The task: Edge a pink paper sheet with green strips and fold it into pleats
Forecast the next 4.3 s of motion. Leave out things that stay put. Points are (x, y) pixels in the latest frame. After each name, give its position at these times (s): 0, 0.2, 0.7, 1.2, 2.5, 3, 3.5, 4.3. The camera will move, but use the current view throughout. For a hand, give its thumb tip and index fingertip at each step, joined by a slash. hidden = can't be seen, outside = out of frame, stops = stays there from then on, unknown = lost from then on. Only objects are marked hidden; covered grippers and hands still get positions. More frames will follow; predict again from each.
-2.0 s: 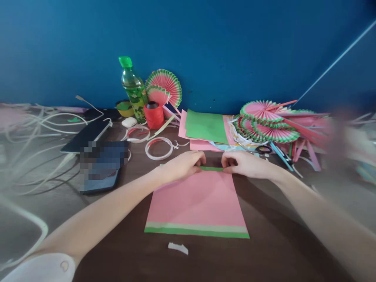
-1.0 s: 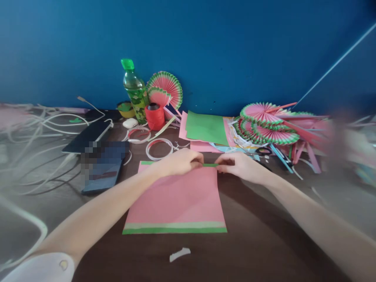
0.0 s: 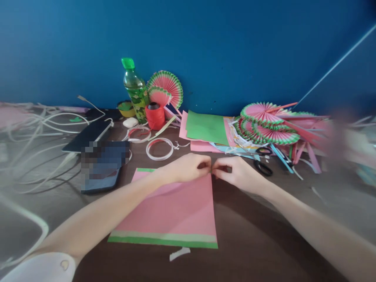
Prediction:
pink paper sheet with green edges: (170, 206) (171, 205) (174, 206) (172, 206) (171, 201) (173, 198) (172, 196) (179, 192)
left hand: (207, 170)/(207, 175) (209, 169)/(209, 173) (208, 166)/(209, 170) (206, 163)/(206, 168) (198, 156)/(206, 160) (188, 136)/(188, 141) (116, 122)/(104, 120) (169, 175)/(172, 167)
right hand: (214, 172)/(214, 177) (215, 170)/(217, 177) (216, 168)/(218, 174) (219, 166)/(219, 172) (204, 175)/(204, 171) (207, 173)/(199, 170) (205, 174)/(199, 170) (208, 168)/(201, 165)

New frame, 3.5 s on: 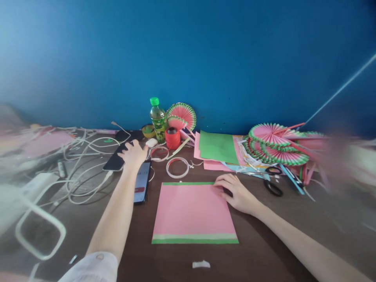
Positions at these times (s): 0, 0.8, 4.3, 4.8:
left hand: (146, 146)/(136, 143) (190, 192)/(192, 185) (198, 186)/(195, 183) (199, 186)/(196, 183)

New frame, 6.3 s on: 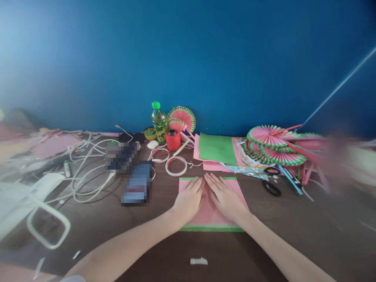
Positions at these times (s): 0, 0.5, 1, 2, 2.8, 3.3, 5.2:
pale green paper strip: (180, 149) (180, 149) (180, 149) (180, 149) (204, 160) (206, 166) (196, 157)
left hand: (203, 194)/(206, 182) (194, 190)/(197, 179) (198, 193)/(196, 177) (198, 192)/(197, 177) (203, 168)/(204, 169) (207, 170)/(208, 170) (197, 160)/(196, 161)
right hand: (212, 191)/(204, 178) (212, 191)/(204, 178) (214, 191)/(206, 177) (180, 154)/(177, 147) (202, 161)/(208, 154) (269, 178)/(261, 170) (256, 183)/(254, 183)

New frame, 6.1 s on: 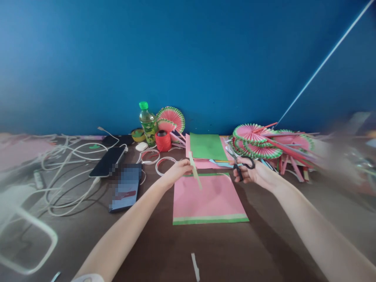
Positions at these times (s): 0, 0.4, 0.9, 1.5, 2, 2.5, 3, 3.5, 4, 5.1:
black-handled scissors: (238, 164) (222, 177) (231, 158) (248, 160) (240, 159) (212, 184) (209, 183) stops
pale green paper strip: (195, 170) (197, 168) (179, 161) (169, 156) (168, 152) (179, 151) (187, 153) (190, 156) (191, 157) (190, 159)
left hand: (195, 168)/(195, 169) (196, 165)/(201, 159) (179, 160)/(179, 162) (166, 155)/(167, 159) (165, 153)/(165, 155) (180, 151)/(178, 153) (190, 157)/(189, 158) (194, 162)/(192, 162) (195, 162)/(193, 164) (191, 157)/(188, 158)
right hand: (237, 159)/(230, 164) (224, 172)/(216, 183) (230, 155)/(226, 157) (244, 157)/(244, 157) (233, 161)/(234, 157) (212, 190)/(208, 187) (209, 189)/(205, 187) (208, 188)/(205, 186) (209, 187)/(205, 185) (208, 191)/(205, 189)

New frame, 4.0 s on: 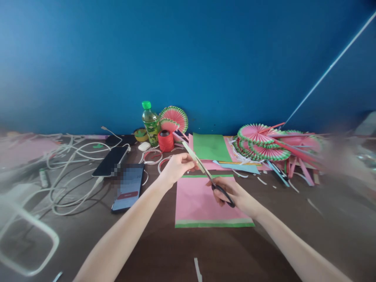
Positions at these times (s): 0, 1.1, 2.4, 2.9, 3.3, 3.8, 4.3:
pale green paper strip: (194, 158) (193, 160) (196, 162) (198, 165) (198, 165) (198, 167) (199, 168)
left hand: (199, 163)/(197, 165) (195, 158)/(192, 159) (196, 163)/(195, 161) (197, 166)/(196, 162) (199, 167)/(197, 160) (192, 154)/(191, 159) (191, 155)/(191, 159)

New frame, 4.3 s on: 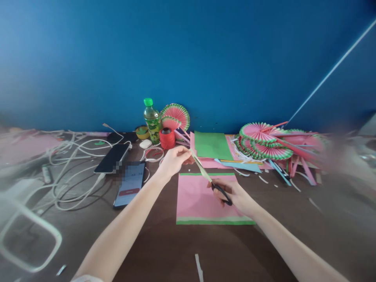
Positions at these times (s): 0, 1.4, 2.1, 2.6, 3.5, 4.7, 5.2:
black-handled scissors: (213, 183) (214, 184) (214, 183) (213, 183) (212, 181) (215, 170) (212, 170)
pale green paper strip: (200, 166) (204, 170) (205, 172) (205, 172) (204, 172) (177, 214) (175, 219)
left hand: (193, 152)/(193, 157) (197, 155)/(194, 160) (196, 158)/(196, 162) (196, 157)/(195, 162) (199, 160)/(197, 166) (185, 195)/(184, 197) (184, 196)/(187, 196)
right hand: (212, 191)/(208, 189) (214, 189)/(207, 186) (212, 188)/(206, 185) (212, 187)/(205, 185) (211, 185)/(205, 183) (221, 174)/(214, 170) (221, 173)/(211, 169)

